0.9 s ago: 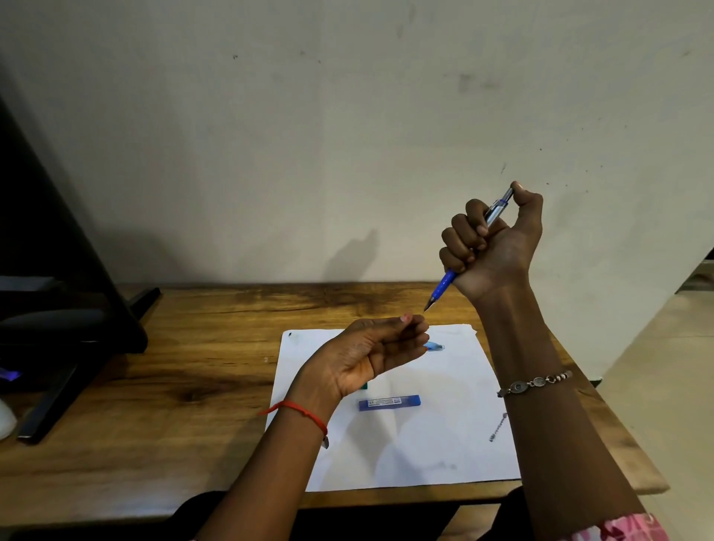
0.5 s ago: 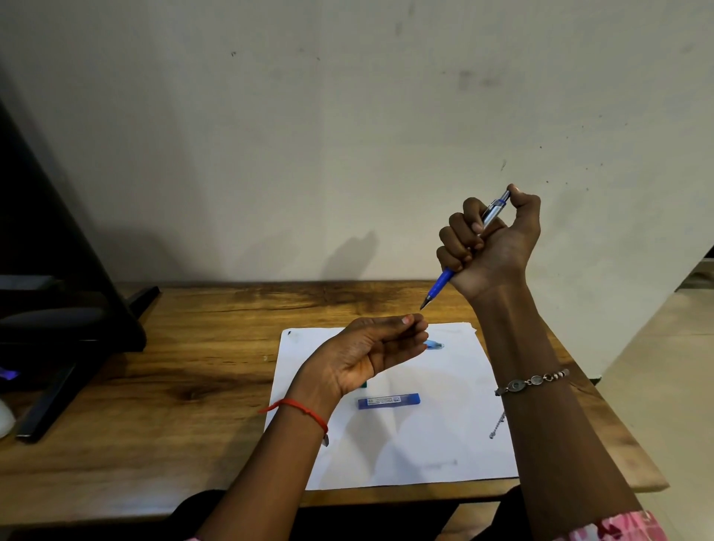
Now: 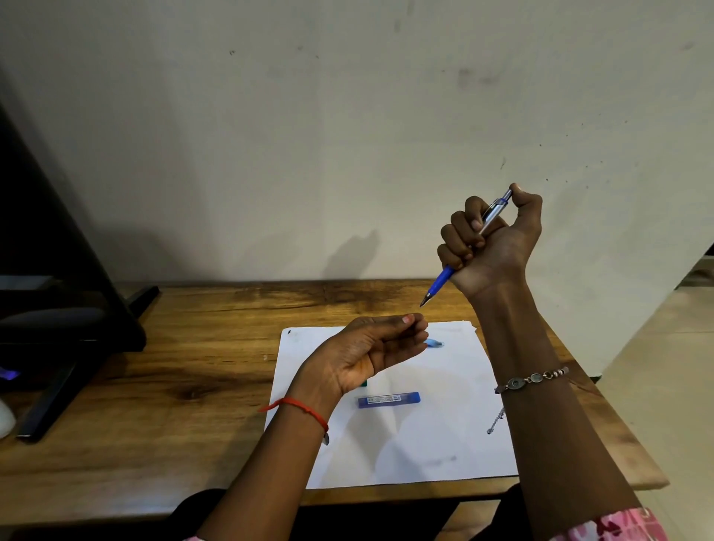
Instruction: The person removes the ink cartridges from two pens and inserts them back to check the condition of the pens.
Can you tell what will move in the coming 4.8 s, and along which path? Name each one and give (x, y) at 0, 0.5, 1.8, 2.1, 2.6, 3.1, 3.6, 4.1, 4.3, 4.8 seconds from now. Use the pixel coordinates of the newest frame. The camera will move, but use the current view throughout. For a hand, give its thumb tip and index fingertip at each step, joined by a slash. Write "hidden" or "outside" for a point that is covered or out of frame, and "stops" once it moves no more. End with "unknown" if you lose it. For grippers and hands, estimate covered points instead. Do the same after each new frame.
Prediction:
blue and silver pen: (466, 248) (471, 247) (475, 248) (476, 248) (474, 249) (457, 280) (421, 272) (378, 313) (378, 334) (380, 355)
left hand: (413, 323)/(426, 323) (413, 324)/(427, 325) (412, 324)/(425, 324) (412, 324)/(425, 326) (410, 322)/(424, 323) (380, 295)/(424, 311) (362, 287)/(378, 292) (339, 303)/(344, 309) (337, 311)/(335, 322) (320, 310)/(313, 321)
right hand: (508, 189)/(481, 230) (515, 193)/(484, 231) (520, 192)/(489, 230) (522, 191)/(489, 229) (525, 194)/(483, 229) (511, 246)/(484, 271) (473, 245)/(450, 256) (415, 328)/(410, 318) (410, 348)/(410, 336) (413, 367)/(415, 351)

